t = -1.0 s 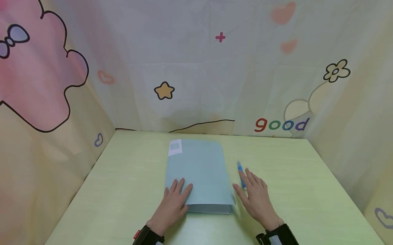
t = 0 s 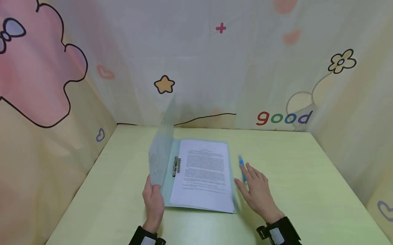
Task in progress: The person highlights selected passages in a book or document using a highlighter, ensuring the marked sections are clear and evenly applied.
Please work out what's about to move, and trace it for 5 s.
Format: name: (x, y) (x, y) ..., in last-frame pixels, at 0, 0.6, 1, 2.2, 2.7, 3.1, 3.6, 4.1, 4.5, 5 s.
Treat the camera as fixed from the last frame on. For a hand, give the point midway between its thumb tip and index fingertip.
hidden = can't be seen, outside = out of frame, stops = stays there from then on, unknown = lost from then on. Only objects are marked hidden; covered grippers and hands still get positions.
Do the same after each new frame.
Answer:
light blue folder: (165, 157) (153, 158) (149, 160) (143, 161) (143, 162) (142, 164) (141, 164) (142, 161) (145, 158) (146, 158)
left hand: (163, 170) (151, 169) (146, 171) (143, 174) (178, 186) (178, 187) (178, 189) (175, 185) (180, 181) (184, 179)
right hand: (238, 170) (234, 178) (229, 186) (227, 193) (227, 193) (228, 192) (227, 191) (230, 181) (245, 176) (248, 172)

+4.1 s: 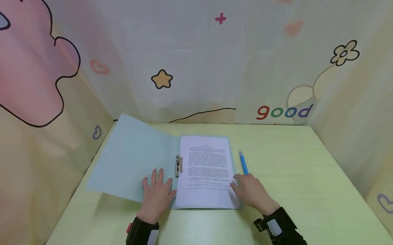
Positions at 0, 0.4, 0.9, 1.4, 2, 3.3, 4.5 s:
blue highlighter: (244, 165) (244, 164) (245, 161) (243, 152) (235, 161) (225, 165) (228, 163)
clear highlighter cap: (241, 153) (241, 153) (237, 152) (228, 150) (223, 169) (209, 174) hidden
left hand: (178, 182) (184, 178) (187, 176) (193, 173) (201, 170) (220, 172) (214, 173)
right hand: (233, 177) (248, 172) (251, 167) (253, 153) (245, 152) (222, 164) (225, 161)

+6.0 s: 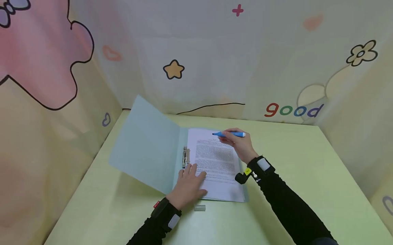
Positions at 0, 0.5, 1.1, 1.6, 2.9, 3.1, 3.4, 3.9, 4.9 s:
blue highlighter: (230, 134) (214, 135) (213, 138) (213, 138) (211, 138) (211, 138) (212, 138) (213, 138) (216, 138)
right hand: (226, 132) (210, 132) (210, 135) (209, 136) (208, 138) (208, 138) (209, 138) (210, 138) (212, 138)

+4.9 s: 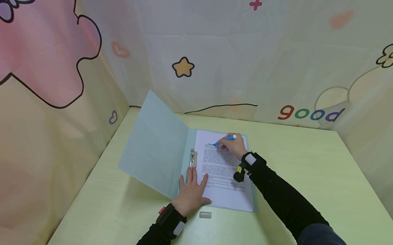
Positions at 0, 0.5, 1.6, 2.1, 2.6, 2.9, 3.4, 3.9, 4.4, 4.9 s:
blue highlighter: (225, 140) (226, 141) (228, 141) (229, 141) (231, 141) stops
right hand: (222, 140) (223, 141) (225, 141) (226, 141) (228, 141) stops

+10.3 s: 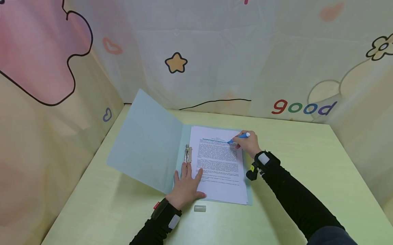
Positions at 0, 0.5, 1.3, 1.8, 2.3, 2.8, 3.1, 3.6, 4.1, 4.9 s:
blue highlighter: (239, 138) (240, 138) (241, 139) (243, 139) (244, 139) (246, 139) (247, 139) (230, 132) (214, 136) (213, 136)
right hand: (235, 138) (236, 138) (237, 139) (238, 139) (240, 139) (241, 139) (242, 139) (225, 129) (211, 134) (209, 135)

